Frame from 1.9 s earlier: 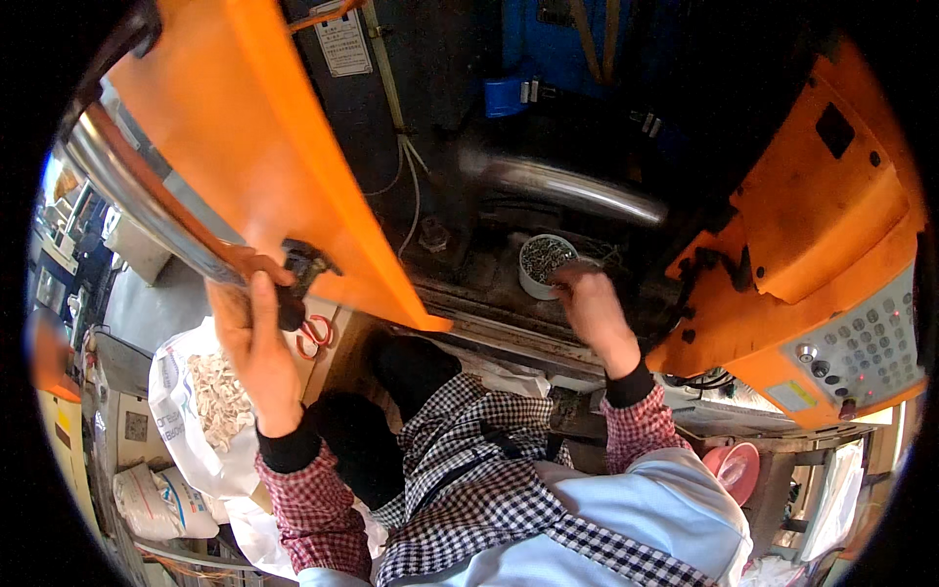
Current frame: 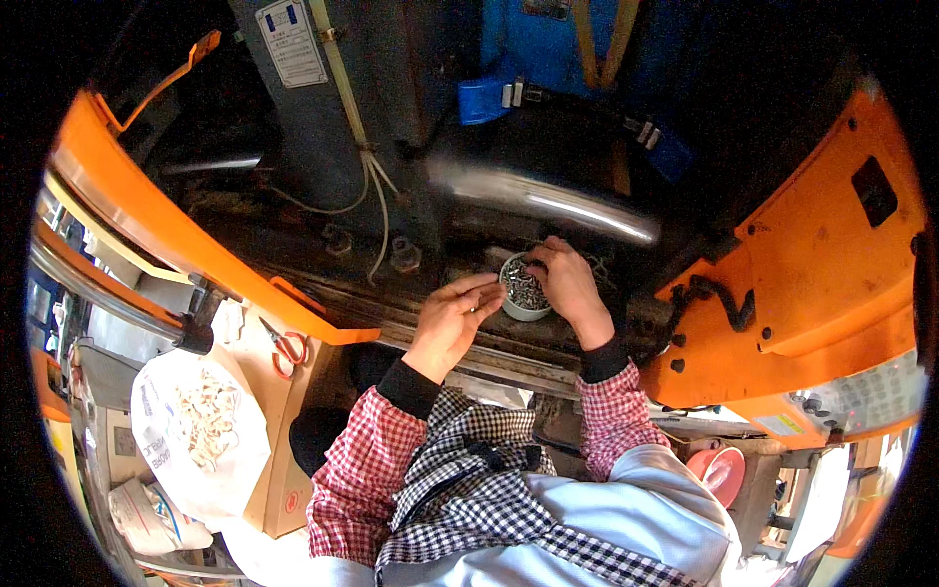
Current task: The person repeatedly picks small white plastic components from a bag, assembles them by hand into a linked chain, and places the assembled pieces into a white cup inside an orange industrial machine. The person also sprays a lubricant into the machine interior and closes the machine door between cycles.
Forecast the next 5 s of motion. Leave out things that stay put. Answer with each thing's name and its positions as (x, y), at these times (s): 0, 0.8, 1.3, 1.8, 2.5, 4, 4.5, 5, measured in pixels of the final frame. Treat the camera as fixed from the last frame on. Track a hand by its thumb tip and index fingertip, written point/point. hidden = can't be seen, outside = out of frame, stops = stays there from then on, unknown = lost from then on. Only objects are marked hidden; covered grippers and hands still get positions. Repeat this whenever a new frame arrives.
white plastic runner with discs: hidden hidden (523, 20) (523, 20) outside (253, 440) stops
bunch of small metal inserts: (478, 305) (487, 305) (458, 299) hidden hidden (398, 316) (409, 329) (404, 319)
left hand: (476, 284)/(492, 276) (494, 291)/(503, 284) (449, 288)/(460, 292) (401, 396)/(414, 396) (370, 438)/(383, 433) (383, 303)/(409, 314) (399, 309)/(424, 302) (394, 301)/(416, 297)
right hand: (536, 267)/(538, 257) (537, 274)/(538, 264) (471, 296)/(470, 279) (512, 0)/(513, 6) outside (415, 293)/(412, 283) (472, 21)/(477, 24) (455, 23)/(460, 25)

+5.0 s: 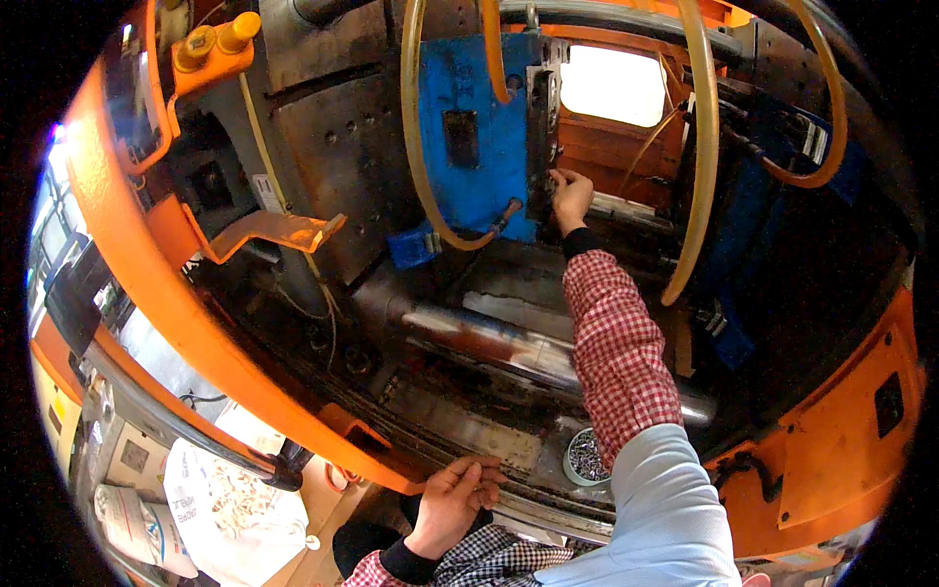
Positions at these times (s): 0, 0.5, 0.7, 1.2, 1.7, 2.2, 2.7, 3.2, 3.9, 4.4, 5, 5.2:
bunch of small metal inserts: (481, 478) (487, 440) (476, 417) (485, 425) (477, 471) (474, 474) (475, 457) (464, 411) hidden hidden hidden (460, 427)
left hand: (475, 462)/(495, 461) (479, 431)/(497, 425) (469, 399)/(486, 415) (481, 420)/(490, 404) (471, 454)/(488, 449) (466, 456)/(486, 457) (465, 430)/(484, 439) (453, 400)/(483, 414) (472, 463)/(488, 452) (474, 464)/(490, 453) (442, 427)/(473, 438) (440, 410)/(484, 420)
right hand: (552, 175)/(555, 176) (541, 203)/(542, 197) (484, 416)/(484, 400) (553, 208)/(554, 203) (561, 147)/(564, 148) (561, 152)/(563, 146) (526, 199)/(522, 196) (477, 415)/(473, 399) (567, 117)/(572, 118) (566, 122)/(570, 115) (469, 343)/(471, 333) (474, 434)/(472, 417)

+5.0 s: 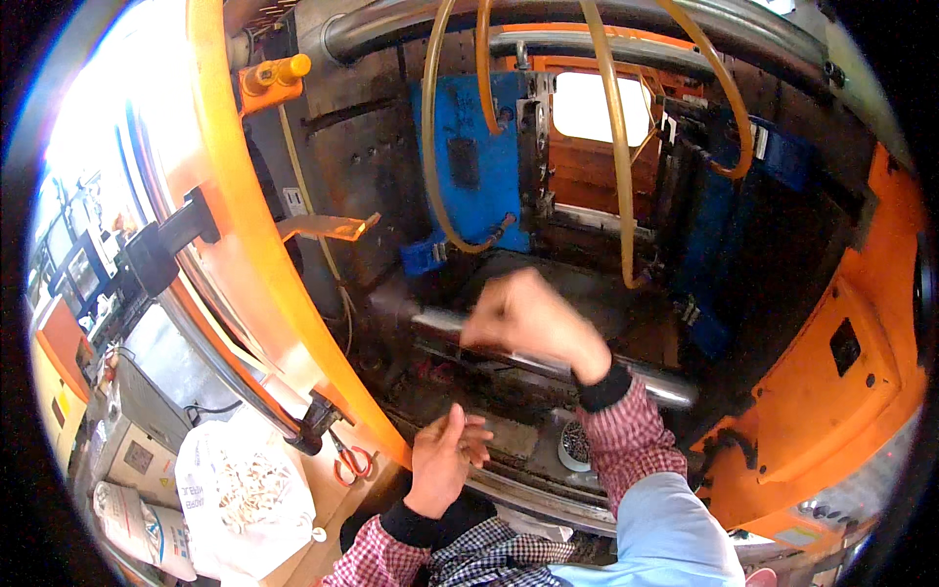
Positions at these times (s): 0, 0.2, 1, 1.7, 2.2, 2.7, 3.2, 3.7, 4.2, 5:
orange sliding machine door: (213, 257) (213, 257) (219, 254) (202, 268) (230, 232) (349, 238) (520, 360) (480, 391) (360, 360) (360, 360)
white plastic runner with discs: (304, 525) (304, 525) (304, 525) (304, 525) (304, 525) (304, 525) (304, 525) (304, 525) (303, 510) (304, 578)
left hand: (452, 406)/(479, 419) (451, 386)/(489, 399) (299, 402)/(295, 400) (295, 408)/(292, 408) (318, 392)/(312, 391) (447, 480)/(442, 464) (722, 586)/(731, 554) outside/(789, 543) (371, 585)/(376, 581) (322, 584)/(324, 582)
right hand: (477, 328)/(478, 321) (481, 408)/(479, 395) (563, 113)/(566, 113) (559, 122)/(559, 115) (567, 136)/(569, 120) (409, 575)/(414, 567) (444, 569)/(448, 563) (412, 558)/(410, 551) (289, 502)/(294, 494) (333, 565)/(316, 550)

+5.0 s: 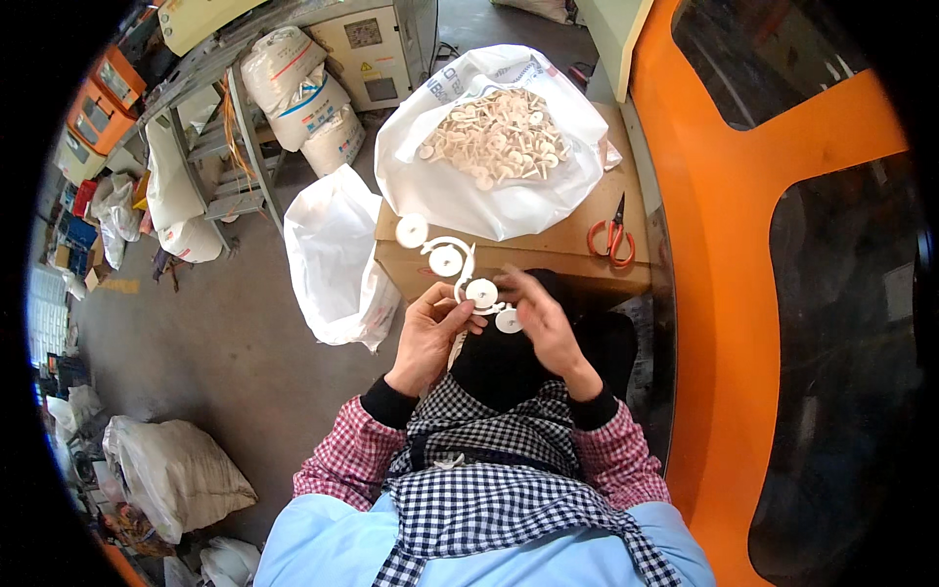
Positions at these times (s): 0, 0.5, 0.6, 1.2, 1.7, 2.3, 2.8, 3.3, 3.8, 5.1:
white plastic runner with discs: (462, 279) (461, 291) (464, 299) (469, 327) (439, 254) (468, 285) (478, 263) (471, 264) (427, 267) (450, 271)
white plastic disc with stem: (509, 318) (499, 341) (496, 338) (479, 280) (470, 291) hidden hidden hidden hidden hidden
white plastic disc with stem: (445, 260) (445, 274) (451, 277) (464, 358) hidden hidden (478, 261) (462, 269) (446, 277) (466, 304)
left hand: (469, 302)/(472, 300) (459, 315)/(468, 311) (458, 314)/(467, 311) (447, 308)/(455, 287) (451, 275)/(460, 271) (446, 292)/(454, 282) (449, 277)/(455, 263) (441, 285)/(432, 258) (435, 283)/(442, 278) (448, 282)/(459, 289)
right hand: (514, 302)/(508, 269) (493, 358)/(496, 318) (494, 344)/(499, 323) (487, 266)/(496, 287) (485, 285)/(480, 273) (488, 274)/(483, 297) (487, 228)/(471, 215) (486, 273)/(494, 245) (478, 276)/(489, 290) (473, 327)/(464, 313)

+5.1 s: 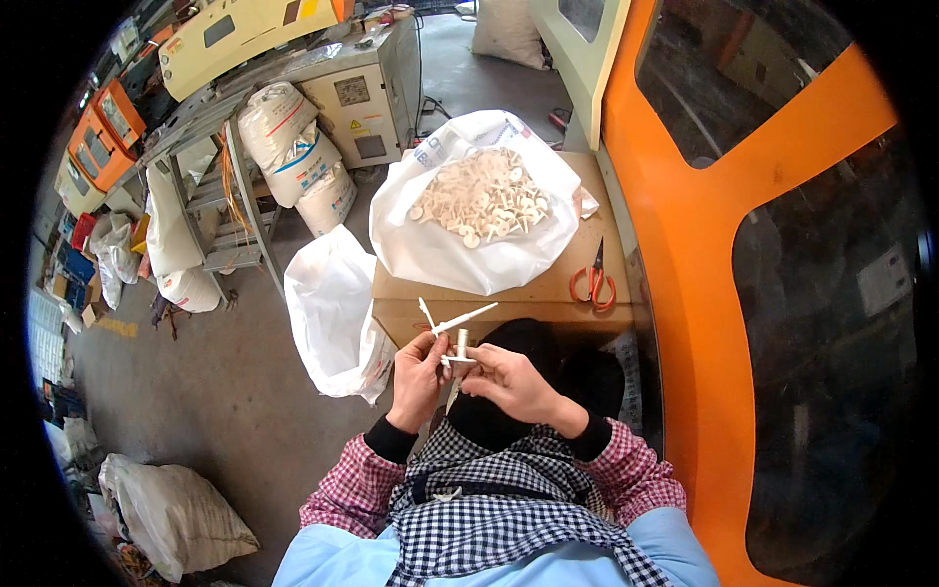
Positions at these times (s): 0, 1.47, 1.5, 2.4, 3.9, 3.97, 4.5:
orange sliding machine door: (756, 249) (756, 249) (756, 249) (756, 249) (843, 236) (844, 228) (845, 243)
left hand: (443, 334)/(454, 340) (346, 320)/(339, 312) (348, 323)/(342, 314) (590, 411)/(604, 406) (632, 391)/(643, 385) (643, 409)/(655, 405) (721, 465)/(737, 464)
right hand: (468, 374)/(459, 362) (527, 241)/(530, 239) (531, 254)/(534, 251) unknown

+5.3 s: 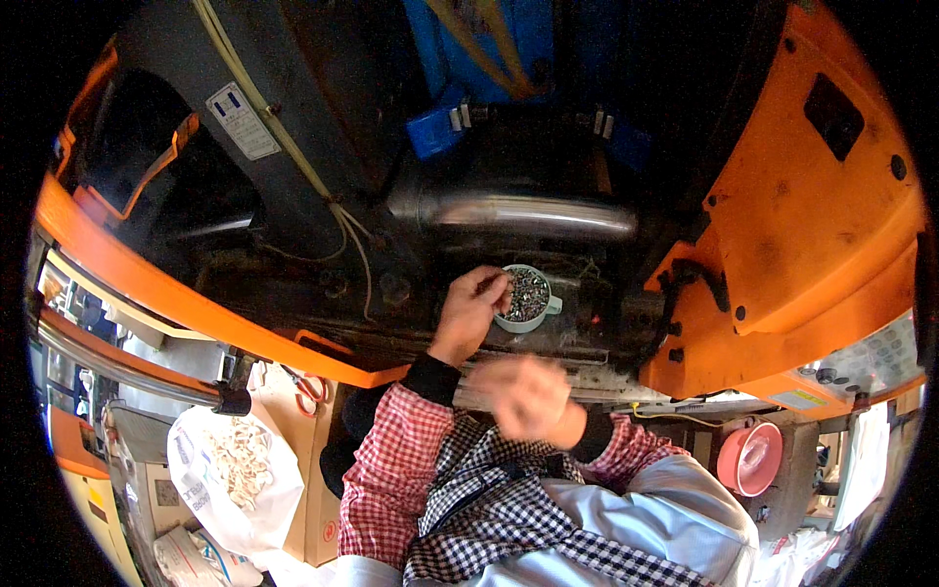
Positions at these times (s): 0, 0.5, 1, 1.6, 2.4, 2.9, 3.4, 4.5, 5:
orange sliding machine door: (154, 316) (154, 316) (154, 316) (154, 316) (95, 265) (122, 293) stops
white plastic runner with discs: hidden hidden hidden (490, 14) (490, 14) (412, 17) (410, 43) (250, 488) hidden
bunch of small metal inserts: (494, 286) (486, 302) (492, 310) (427, 378) (401, 416) (377, 434) hidden (365, 410) (366, 357)
left hand: (504, 279)/(509, 280) (478, 282)/(487, 283) (485, 302)/(493, 301) (427, 363)/(429, 368) (401, 405)/(408, 404) (380, 422)/(385, 417) (393, 443)/(398, 443) (362, 403)/(367, 401) (357, 347)/(372, 343)
right hand: (493, 386)/(485, 377) (548, 292)/(550, 285) (511, 305)/(513, 294) (420, 365)/(405, 319) (259, 349)/(273, 311) (442, 6)/(439, 12) (447, 18)/(439, 22) (373, 408)/(366, 399) (402, 87)/(405, 84)

